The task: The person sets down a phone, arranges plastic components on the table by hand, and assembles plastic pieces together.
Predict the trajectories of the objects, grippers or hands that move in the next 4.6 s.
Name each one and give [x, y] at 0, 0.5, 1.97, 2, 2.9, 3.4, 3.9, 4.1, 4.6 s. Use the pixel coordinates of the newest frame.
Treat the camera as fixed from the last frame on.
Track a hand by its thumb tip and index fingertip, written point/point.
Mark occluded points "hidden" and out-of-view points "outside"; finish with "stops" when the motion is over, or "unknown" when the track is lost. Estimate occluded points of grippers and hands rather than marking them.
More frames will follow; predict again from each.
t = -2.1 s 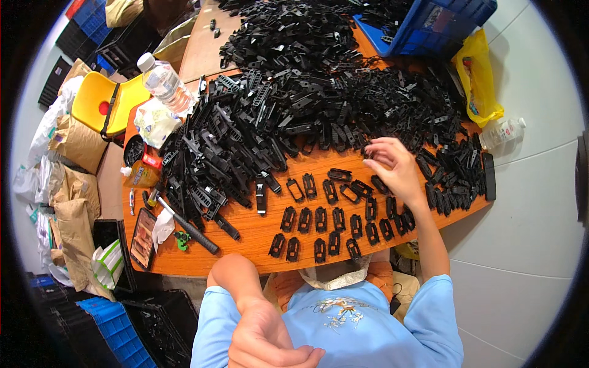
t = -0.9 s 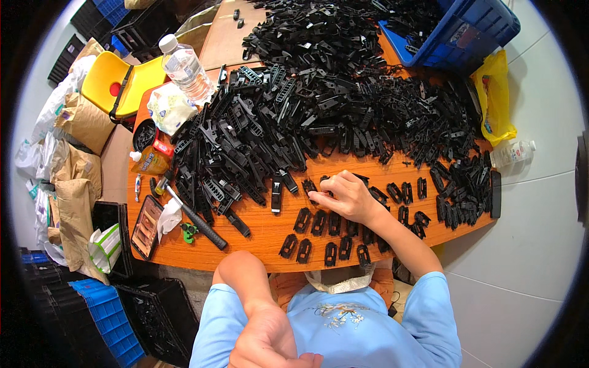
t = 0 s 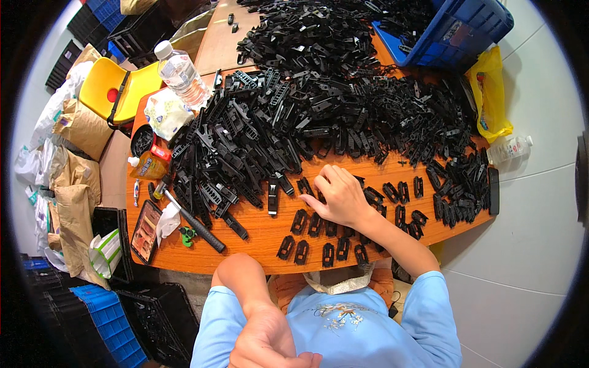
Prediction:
black plastic clip insert: hidden hidden hidden hidden hidden [394, 161] [371, 238] [372, 244] [381, 247]
left hand: [317, 358]/[294, 361] [314, 359]/[285, 363] outside outside [312, 286]/[323, 280] [353, 231]/[360, 216] [360, 234]/[362, 217] [360, 237]/[360, 221] [370, 251]/[369, 231]
right hand: [307, 196]/[322, 189] [309, 188]/[317, 188] [309, 191]/[320, 186] [315, 190]/[327, 184] [362, 158]/[379, 143] [381, 170]/[387, 156] [377, 249]/[384, 246] [382, 253]/[389, 250] [387, 257]/[394, 255]

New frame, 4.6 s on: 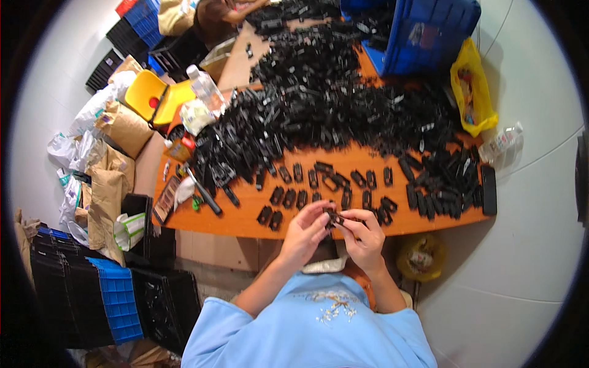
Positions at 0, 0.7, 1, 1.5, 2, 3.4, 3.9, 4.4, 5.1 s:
black plastic clip insert: [334, 217] [334, 241] [336, 239] [331, 246] [328, 245] [322, 231] [318, 245] [326, 246] [327, 254]
left hand: [324, 219]/[327, 204] [321, 248]/[323, 222] [326, 249]/[323, 228] [317, 250]/[322, 228] [318, 255]/[316, 238] [311, 232]/[312, 218] [314, 238]/[327, 231] [319, 245]/[319, 237] [318, 253]/[318, 247]
right hand: [340, 227]/[343, 224] [337, 249]/[343, 249] [333, 246]/[345, 244] [327, 258]/[334, 260] [325, 256]/[338, 253] [327, 241]/[331, 237] [328, 249]/[327, 243] [325, 253]/[326, 242] [332, 267]/[331, 260]

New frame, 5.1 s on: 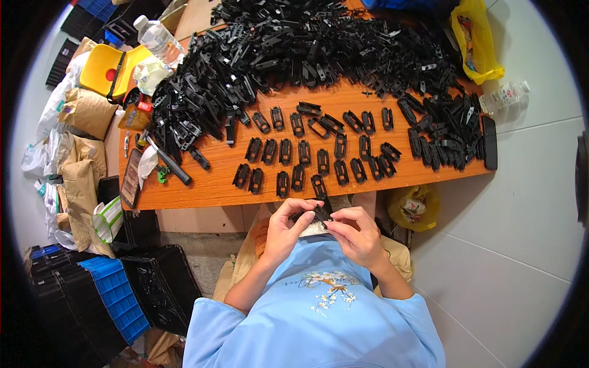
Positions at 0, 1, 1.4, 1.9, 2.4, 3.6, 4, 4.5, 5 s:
black plastic clip insert: [322, 215] [328, 190] [347, 191] [367, 193] [361, 195] [333, 207] [316, 187] [291, 185] [269, 169]
left hand: [312, 215]/[310, 208] [288, 225]/[288, 215] [332, 204]/[310, 197] [325, 200]/[308, 198] [317, 198]/[315, 182] [312, 221]/[308, 208] [235, 202]/[240, 194] [177, 183]/[175, 168] [214, 195]/[216, 182]
right hand: [330, 230]/[329, 223] [336, 204]/[331, 196] [349, 206]/[351, 198] [368, 207]/[372, 201] [365, 208]/[367, 201] [343, 216]/[330, 213] [327, 204]/[320, 194] [303, 202]/[295, 194] [276, 187]/[274, 180]

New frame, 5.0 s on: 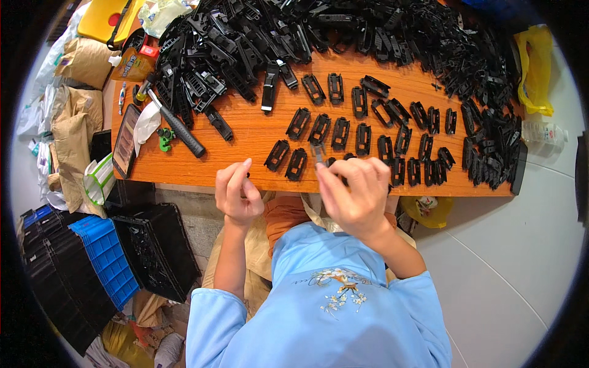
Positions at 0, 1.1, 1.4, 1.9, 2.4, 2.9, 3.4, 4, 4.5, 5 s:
black plastic clip insert: [318, 154] [319, 189] [386, 131] [372, 88] [429, 80] [361, 187] [385, 187] [348, 192] [343, 186] [353, 200]
left hand: [237, 176]/[241, 159] [299, 186]/[320, 165] [275, 174]/[294, 156] [204, 168]/[202, 151] [206, 173]/[204, 154] [336, 183]/[361, 163] [361, 195]/[372, 168] [323, 167]/[353, 164] [330, 170]/[333, 163] [351, 188]/[350, 175]
right hand: [324, 177]/[325, 170] [331, 224]/[324, 211] [391, 160]/[391, 149] [395, 99]/[386, 92] [437, 106]/[439, 92] [367, 217]/[367, 200] [387, 207]/[396, 195] [363, 212]/[367, 200] [351, 205]/[357, 194] [352, 207]/[362, 199]

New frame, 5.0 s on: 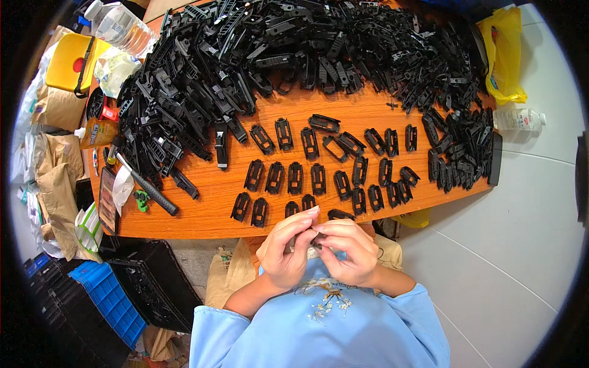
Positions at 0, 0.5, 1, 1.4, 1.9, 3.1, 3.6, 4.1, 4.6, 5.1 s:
black plastic clip insert: [313, 241] [354, 200] [335, 145] [332, 144] [333, 147] hidden hidden hidden hidden hidden
left hand: [309, 231]/[306, 220] [299, 230]/[303, 219] [172, 222]/[170, 210] [169, 224]/[166, 211] [174, 227]/[171, 211] [296, 243]/[303, 230] [314, 235]/[324, 223] [321, 237]/[330, 227] [317, 240]/[324, 230] [311, 236]/[318, 226]
right hand: [315, 245]/[321, 239] [346, 209]/[355, 203] [341, 159]/[346, 152] [336, 156]/[339, 149] [328, 163]/[337, 150] [439, 67]/[435, 65] [433, 121]/[435, 108] [473, 127]/[481, 127] [445, 119]/[455, 114] [474, 128]/[482, 122]

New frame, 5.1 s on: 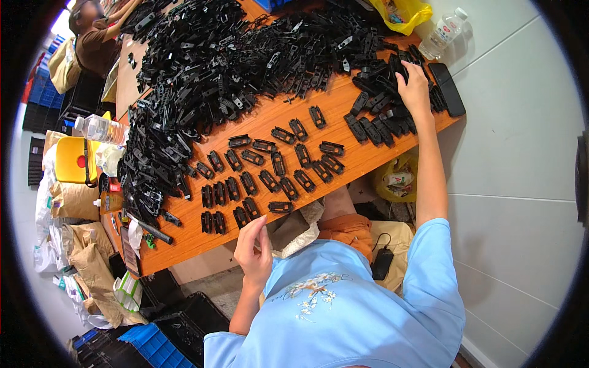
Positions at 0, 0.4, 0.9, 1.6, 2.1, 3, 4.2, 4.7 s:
black plastic buckle frame: [331, 148] [331, 148] [331, 148] [331, 148] [332, 147] [306, 197] [290, 220] [288, 233]
black plastic cover plate: hidden hidden [326, 79] [306, 181] [287, 214] [297, 194] [283, 218] [285, 231]
left hand: [261, 229]/[262, 219] [259, 226]/[259, 215] [261, 223]/[262, 214] [288, 186]/[292, 169] [275, 223]/[279, 210] [280, 208]/[281, 185] [287, 227]/[278, 206] [286, 239]/[285, 222]
right hand: [400, 72]/[405, 61] [396, 75]/[400, 66] [325, 92]/[332, 81] [322, 164]/[314, 166] [351, 154]/[344, 145] [320, 190]/[320, 190] [300, 221]/[305, 202] [298, 233]/[300, 222]

